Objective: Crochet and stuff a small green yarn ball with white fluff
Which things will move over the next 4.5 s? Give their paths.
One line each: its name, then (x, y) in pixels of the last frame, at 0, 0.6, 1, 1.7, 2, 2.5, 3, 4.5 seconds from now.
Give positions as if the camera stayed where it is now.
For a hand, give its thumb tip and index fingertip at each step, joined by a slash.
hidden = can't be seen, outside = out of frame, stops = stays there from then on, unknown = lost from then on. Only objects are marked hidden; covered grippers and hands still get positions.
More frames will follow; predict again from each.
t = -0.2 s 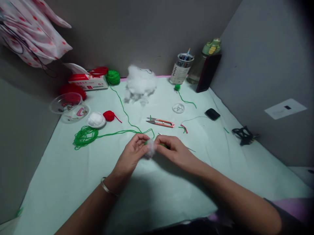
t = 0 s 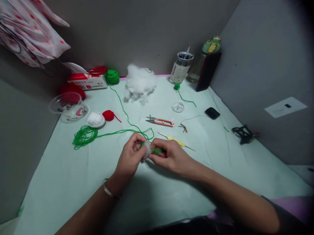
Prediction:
right hand: (151, 156)/(155, 157) (152, 153)/(157, 159) (153, 151)/(159, 156) (153, 154)/(153, 160) (151, 154)/(151, 157) (151, 146)/(156, 154) (151, 145)/(158, 153) (150, 153)/(155, 158)

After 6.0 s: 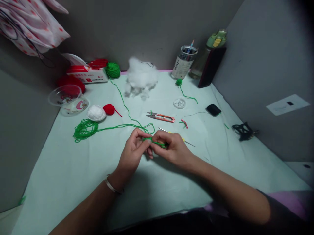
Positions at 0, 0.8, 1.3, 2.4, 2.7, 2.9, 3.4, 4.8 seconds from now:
small green crocheted ball: (147, 140) (146, 141) (148, 139) (145, 140) (145, 140) (145, 137) (145, 138) (142, 136)
yellow-handled crochet hook: (178, 137) (178, 137) (178, 137) (178, 137) (178, 137) (178, 137) (178, 137) (168, 150)
left hand: (152, 139)/(148, 139) (151, 140)/(147, 139) (153, 139)/(150, 137) (151, 140)/(147, 138) (151, 139)/(147, 138) (150, 137)/(144, 132) (149, 138)/(147, 134) (145, 135)/(145, 131)
right hand: (151, 146)/(156, 151) (151, 149)/(153, 154) (153, 145)/(155, 150) (150, 143)/(154, 149) (149, 149)/(154, 151) (150, 145)/(156, 148) (147, 150)/(152, 158) (152, 139)/(148, 146)

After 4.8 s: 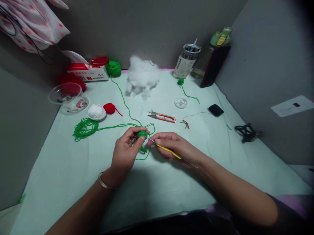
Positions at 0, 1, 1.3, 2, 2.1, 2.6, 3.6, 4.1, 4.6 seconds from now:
yellow-handled crochet hook: (169, 151) (169, 151) (168, 150) (170, 152) (171, 155) (168, 152) (171, 159) (171, 148) (172, 138)
left hand: (146, 135)/(146, 130) (147, 136)/(146, 131) (148, 137)/(148, 133) (148, 136)/(140, 132) (145, 134)/(139, 130) (148, 136)/(146, 131) (144, 136)/(149, 129) (142, 129)/(139, 126) (151, 142)/(141, 136)
right hand: (153, 139)/(149, 146) (153, 138)/(152, 146) (153, 138)/(153, 146) (152, 141)/(151, 149) (152, 148)/(151, 155) (153, 140)/(151, 147) (149, 149)/(147, 157) (162, 139)/(160, 136) (153, 144)/(159, 152)

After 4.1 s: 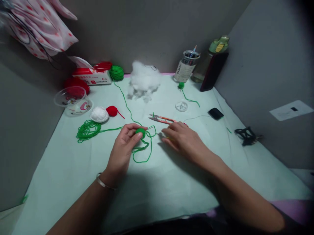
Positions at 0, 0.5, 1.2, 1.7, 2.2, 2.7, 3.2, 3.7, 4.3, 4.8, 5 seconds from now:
small green crocheted ball: (140, 133) (147, 141) (100, 123) (132, 137) (131, 136) (130, 135) (130, 137) (137, 140) (143, 144) stops
yellow-handled crochet hook: (172, 149) (172, 140) (172, 140) (172, 140) (172, 140) (172, 140) (172, 140) (170, 133) (177, 131) (180, 131) (181, 132)
loose coil of green yarn: (89, 130) (89, 130) (76, 137) (97, 138) stops
left hand: (144, 131)/(141, 128) (152, 143)/(142, 138) (101, 119)/(101, 118) (135, 133)/(138, 133) (133, 131)/(135, 132) (132, 131)/(135, 132) (134, 133)/(135, 134) (141, 137)/(142, 135) (147, 139)/(150, 143) stops
right hand: (163, 141)/(161, 139) (154, 146)/(159, 154) (169, 187)/(150, 189) (155, 144)/(151, 131) (152, 155)/(144, 157) (155, 183)/(141, 185) (159, 203)/(146, 200) (176, 140)/(170, 138) (177, 133)/(175, 134) (178, 134)/(177, 135) (178, 136)/(178, 136)

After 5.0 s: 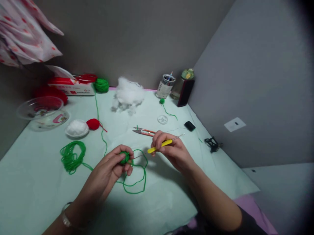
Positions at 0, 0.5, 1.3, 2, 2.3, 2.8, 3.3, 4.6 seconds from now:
small green crocheted ball: (124, 158) (124, 157) (126, 159) (131, 162) (131, 162) (132, 162) (133, 164) (134, 162)
yellow-handled crochet hook: (160, 146) (164, 145) (154, 147) (153, 149) (156, 149) (158, 151) (159, 158) (150, 165)
left hand: (130, 152)/(132, 155) (131, 152)/(132, 152) (132, 153)/(135, 155) (136, 156)/(138, 155) (137, 157)/(137, 158) (137, 155)/(136, 158) (139, 155)/(137, 160) (139, 156)/(140, 153)
right hand: (158, 149)/(158, 150) (159, 150)/(159, 150) (157, 148)/(157, 149) (157, 152)/(155, 153) (155, 153)/(155, 154) (154, 155)/(156, 161) (143, 164)/(136, 155) (138, 165)/(137, 161)

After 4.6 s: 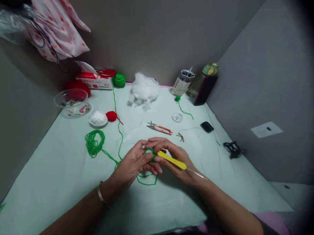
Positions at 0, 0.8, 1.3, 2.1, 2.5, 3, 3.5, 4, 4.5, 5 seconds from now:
small green crocheted ball: (151, 155) (159, 155) (169, 230) outside outside outside (157, 234) outside outside outside
yellow-handled crochet hook: (172, 160) (182, 168) outside outside outside outside outside outside outside outside
left hand: (156, 150)/(156, 148) (139, 165)/(126, 193) outside unknown
right hand: (155, 159)/(153, 155) (159, 163)/(166, 161) outside/(178, 225) outside outside outside outside outside outside outside

